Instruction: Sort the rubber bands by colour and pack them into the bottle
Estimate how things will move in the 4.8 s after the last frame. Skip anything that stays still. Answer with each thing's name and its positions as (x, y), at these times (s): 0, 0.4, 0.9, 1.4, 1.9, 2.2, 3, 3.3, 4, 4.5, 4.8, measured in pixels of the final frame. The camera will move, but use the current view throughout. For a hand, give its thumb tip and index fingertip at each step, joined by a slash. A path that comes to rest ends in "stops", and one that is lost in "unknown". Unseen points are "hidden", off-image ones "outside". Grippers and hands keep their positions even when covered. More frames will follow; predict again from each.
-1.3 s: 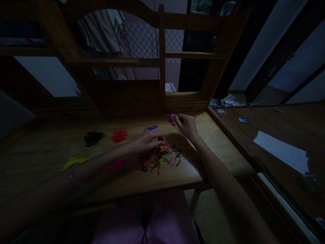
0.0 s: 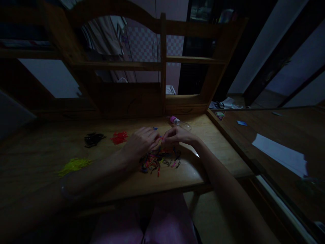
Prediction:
red rubber band: (158, 140) (149, 135) (122, 134) (122, 134) hidden hidden hidden hidden hidden hidden hidden
pink rubber band: (163, 140) (163, 143) (163, 140) (164, 139) (162, 139) (150, 134) (111, 161) hidden hidden hidden hidden
left hand: (159, 140)/(156, 140) (151, 134)/(153, 137) (124, 133)/(124, 134) (122, 134)/(124, 135) (162, 141)/(165, 136) (150, 135)/(151, 135) (108, 164)/(115, 162) (137, 154)/(140, 153) (151, 153)/(152, 154) stops
right hand: (163, 142)/(163, 144) (165, 142)/(164, 145) (165, 139)/(164, 142) (164, 139)/(163, 142) (164, 141)/(163, 142) (164, 138)/(162, 138) (165, 131)/(164, 134) (166, 130)/(165, 134) stops

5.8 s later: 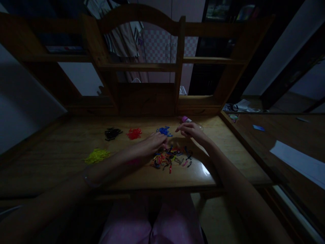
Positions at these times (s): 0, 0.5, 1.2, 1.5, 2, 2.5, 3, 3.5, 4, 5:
pink rubber band: hidden hidden (165, 143) (153, 141) (153, 143) (159, 142) (138, 140) (133, 152) hidden hidden
left hand: (168, 146)/(166, 147) (168, 146)/(170, 145) (167, 143)/(167, 143) (153, 143)/(155, 141) (153, 145)/(155, 144) (159, 145)/(162, 138) (137, 145)/(139, 142) (128, 158)/(134, 156) (158, 157)/(167, 154) (174, 169)/(173, 170)
right hand: (179, 128)/(178, 133) (180, 128)/(178, 133) (179, 129)/(177, 133) (168, 145)/(169, 143) (164, 140)/(165, 140) (161, 142)/(162, 142) (171, 129)/(174, 129) (181, 122)/(180, 125) stops

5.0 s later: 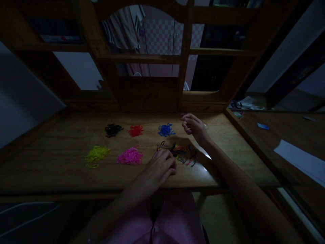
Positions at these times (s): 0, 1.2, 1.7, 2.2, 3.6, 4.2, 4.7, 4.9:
red rubber band: hidden (173, 171) (151, 134) hidden hidden hidden hidden hidden
left hand: (177, 169)/(176, 170) (174, 170)/(175, 166) (154, 136)/(154, 132) (153, 133)/(152, 125) (158, 167)/(161, 151) (162, 167)/(164, 152) stops
right hand: (185, 119)/(185, 120) (182, 123)/(181, 125) (184, 122)/(182, 124) (186, 120)/(184, 124) (202, 154)/(198, 151) (199, 152)/(197, 150) (199, 154)/(195, 150) (199, 165)/(194, 163)

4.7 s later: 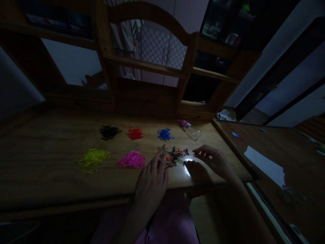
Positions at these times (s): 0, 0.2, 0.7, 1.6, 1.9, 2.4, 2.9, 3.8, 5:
red rubber band: hidden hidden hidden (180, 151) (185, 152) (132, 131) hidden hidden hidden
left hand: (165, 170)/(167, 155) (165, 170)/(167, 155) (165, 170)/(167, 156) (165, 170)/(168, 156) (165, 170)/(167, 155) (160, 172)/(167, 158) (161, 174)/(166, 161) (172, 165)/(175, 162) (175, 165)/(180, 161)
right hand: (197, 157)/(193, 154) (197, 166)/(192, 165) (196, 164)/(195, 165) (190, 163)/(186, 164) (190, 157)/(189, 154) (134, 133)/(136, 131) (120, 121)/(123, 123) (180, 128)/(177, 128) (179, 130)/(176, 129)

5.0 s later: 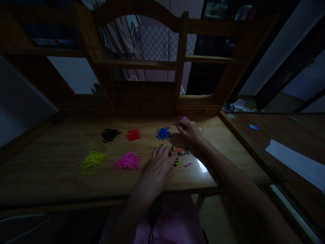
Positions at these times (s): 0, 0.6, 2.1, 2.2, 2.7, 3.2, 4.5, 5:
left hand: (172, 165)/(177, 161) (174, 164)/(176, 163) (173, 164)/(174, 163) (173, 163)/(174, 163) (173, 164)/(174, 162) (175, 163)/(176, 163) (154, 153)/(156, 154) (158, 167)/(159, 169)
right hand: (178, 127)/(175, 126) (178, 127)/(175, 126) (177, 128)/(175, 128) (177, 128)/(175, 128) (177, 128)/(174, 129) (177, 129)/(174, 129) (177, 129)/(177, 132) (177, 130)/(175, 131)

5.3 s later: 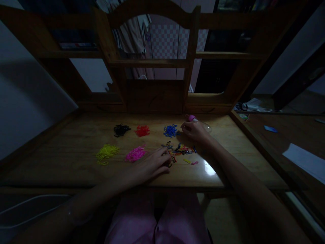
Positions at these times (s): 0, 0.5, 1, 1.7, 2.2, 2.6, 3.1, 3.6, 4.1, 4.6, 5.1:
black rubber band: hidden hidden hidden hidden hidden hidden (180, 139) (173, 142) (124, 125) hidden hidden
left hand: (170, 169)/(170, 166) (175, 148)/(175, 150) (177, 148)/(176, 149) (179, 147)/(179, 148) (177, 143)/(176, 144) (178, 143)/(178, 144) (178, 144)/(181, 144) (172, 143)/(173, 143) (126, 125)/(125, 123) (118, 124)/(119, 124) (165, 171)/(172, 166)
right hand: (183, 129)/(182, 130) (184, 128)/(182, 128) (184, 127)/(182, 129) (184, 127)/(183, 129) (184, 127)/(182, 129) (183, 127)/(183, 129) (183, 127)/(183, 129) (184, 124)/(185, 127) (183, 124)/(186, 130) (183, 126)/(186, 132) (171, 141)/(165, 141)

